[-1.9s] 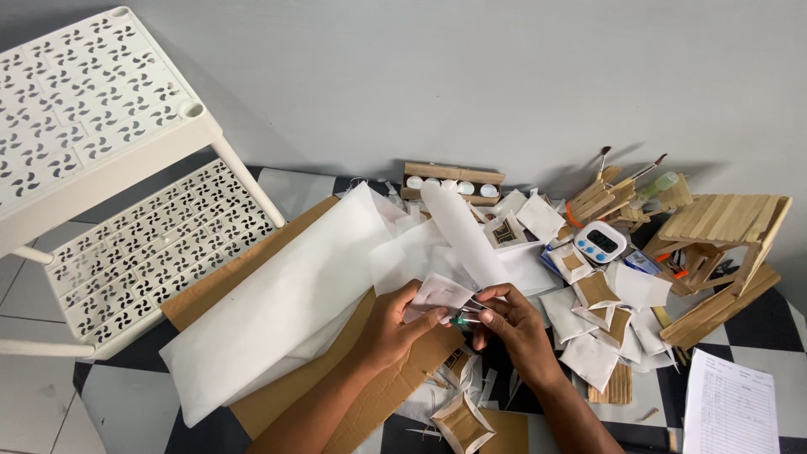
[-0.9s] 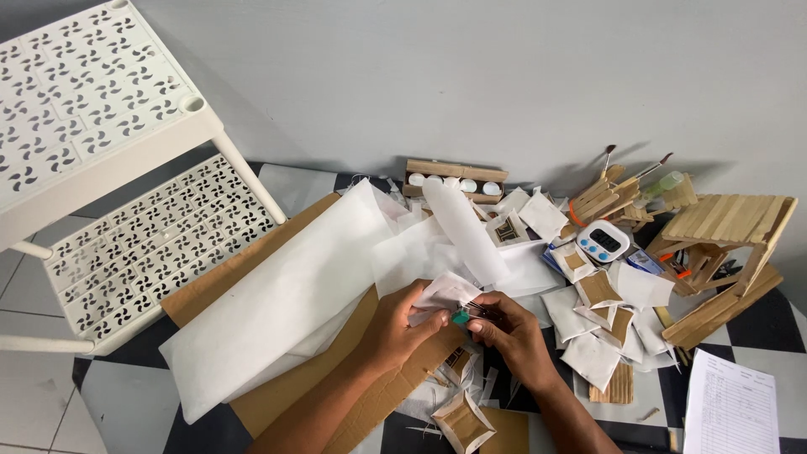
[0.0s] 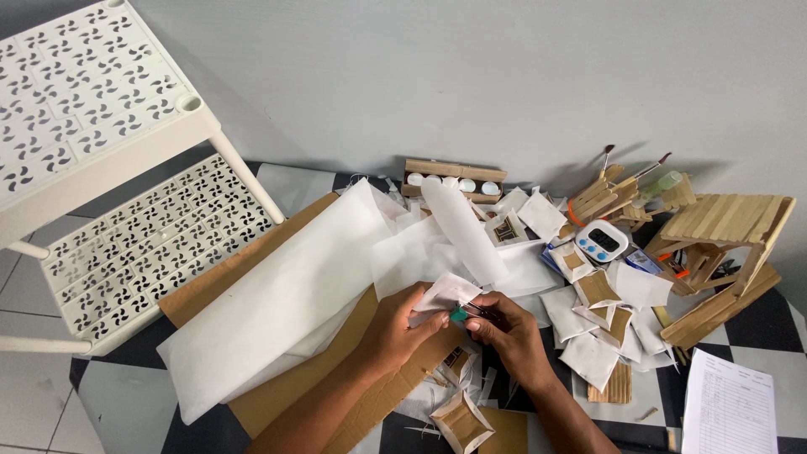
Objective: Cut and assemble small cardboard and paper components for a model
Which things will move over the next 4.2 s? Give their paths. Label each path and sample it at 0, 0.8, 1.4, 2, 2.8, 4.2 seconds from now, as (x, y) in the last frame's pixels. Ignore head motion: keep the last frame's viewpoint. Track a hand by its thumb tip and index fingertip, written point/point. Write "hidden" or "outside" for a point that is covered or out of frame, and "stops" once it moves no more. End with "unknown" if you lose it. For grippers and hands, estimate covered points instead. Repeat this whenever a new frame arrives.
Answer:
small green metal stapler: (470, 314) (470, 312) (475, 306) (477, 306) (472, 297) (445, 309)
small folded white paper square: (446, 294) (451, 297) (437, 273) (430, 277) stops
left hand: (446, 316)/(440, 314) (450, 319)/(446, 313) (449, 305)/(434, 261) (453, 317)/(451, 307) (434, 304)/(438, 292) (447, 317)/(441, 311)
right hand: (469, 324)/(471, 307) (469, 322)/(475, 313) (487, 309)/(478, 312) (508, 303)/(496, 296) (489, 302)/(496, 284) (461, 324)/(451, 307)

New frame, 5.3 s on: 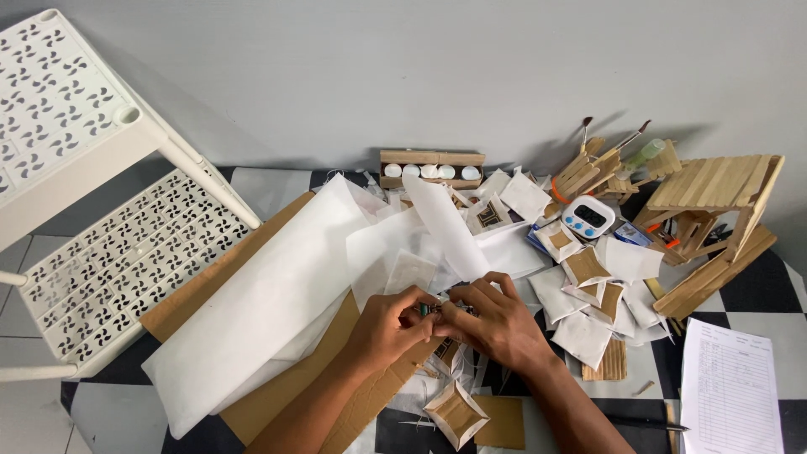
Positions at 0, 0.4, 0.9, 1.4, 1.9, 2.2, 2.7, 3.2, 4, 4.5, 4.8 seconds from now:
small green metal stapler: (441, 309) (442, 309) (464, 307) (471, 308) (472, 309) (471, 308) (467, 308) (469, 307) (474, 313) stops
blue staple box: (535, 241) (535, 241) (535, 241) (535, 241) (535, 241) (535, 241) (535, 241) (531, 254) (532, 267) (532, 262) (538, 264)
paper-wrapped cardboard square: (559, 240) (559, 240) (559, 240) (558, 238) (576, 263) hidden hidden hidden hidden hidden hidden
right hand: (434, 328)/(446, 309) (447, 311)/(459, 309) (489, 299)/(488, 295) (559, 251)/(560, 246) (589, 255)/(581, 250) (562, 260)/(565, 252) (573, 258)/(571, 251) (556, 253)/(566, 253) (556, 253)/(559, 251) (556, 249)/(556, 244) (564, 249)/(567, 251)

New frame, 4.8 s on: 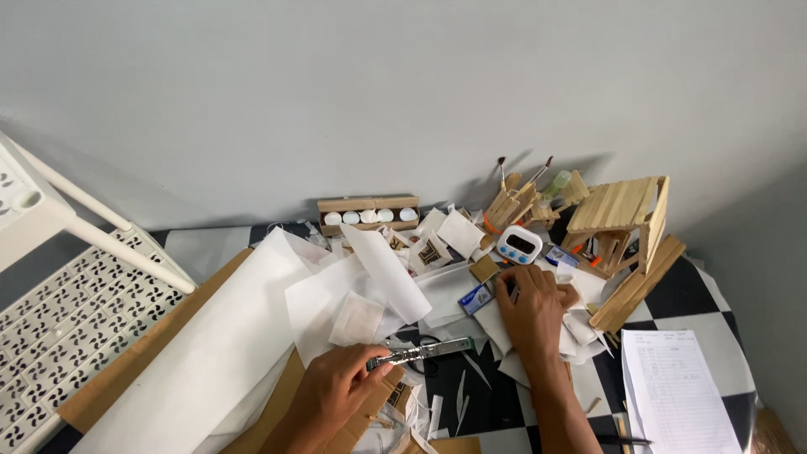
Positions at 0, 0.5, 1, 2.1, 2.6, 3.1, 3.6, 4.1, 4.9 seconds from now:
small green metal stapler: (422, 352) (423, 355) (405, 358) (393, 366) (381, 365) stops
right hand: (501, 281)/(504, 282) (471, 294)/(481, 287) (427, 334)/(417, 322) (411, 372)/(401, 367) (400, 378)/(390, 368) (401, 370)/(402, 365) (398, 374)/(399, 368) (401, 373)/(401, 363) (402, 369)/(398, 362)

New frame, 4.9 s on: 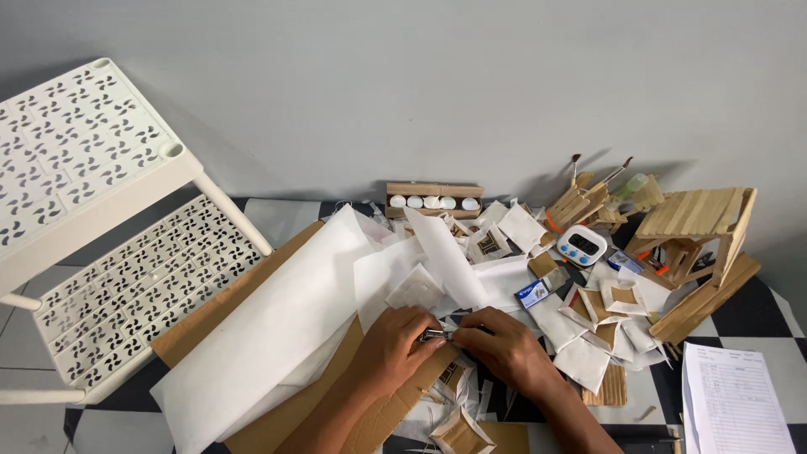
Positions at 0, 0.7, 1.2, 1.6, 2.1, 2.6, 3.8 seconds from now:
right hand: (461, 343)/(457, 337) (460, 347)/(464, 340) (454, 353)/(457, 341) (459, 350)/(442, 327) (460, 345)/(462, 330) (456, 343)/(458, 327) (465, 333)/(461, 320)

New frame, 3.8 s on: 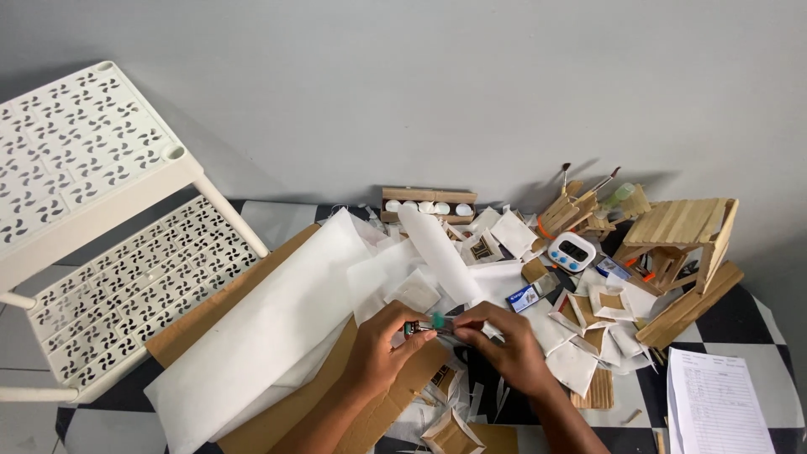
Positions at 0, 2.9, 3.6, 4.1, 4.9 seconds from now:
small green metal stapler: (432, 325) (412, 308) (412, 298) (458, 277) (469, 285)
left hand: (433, 335)/(429, 322) (419, 314)/(419, 310) (423, 318)/(396, 268) (409, 300)/(398, 269) (400, 296)/(397, 267)
right hand: (457, 336)/(453, 323) (614, 378)/(607, 366) (415, 309)/(410, 280) (458, 284)/(460, 265) (455, 287)/(464, 275)

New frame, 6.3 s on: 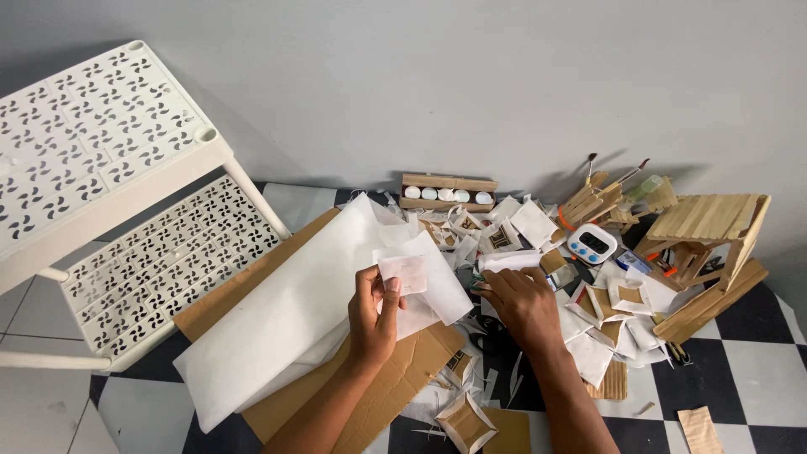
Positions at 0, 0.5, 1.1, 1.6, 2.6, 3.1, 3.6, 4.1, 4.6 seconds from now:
small green metal stapler: (482, 285) (486, 276) (479, 284) (488, 273) (459, 304) stops
small folded white paper square: (403, 275) (403, 275) (404, 274) (409, 276) (434, 284) stops
left hand: (393, 283)/(391, 276) (393, 281)/(389, 274) (395, 281)/(393, 273) (398, 281)/(398, 275) (417, 293)/(421, 288) stops
right hand: (479, 286)/(483, 276) (477, 285)/(487, 264) (474, 292)/(479, 279) (484, 283)/(490, 258) (454, 314)/(456, 297) (452, 314)/(448, 301) (455, 312)/(453, 299) stops

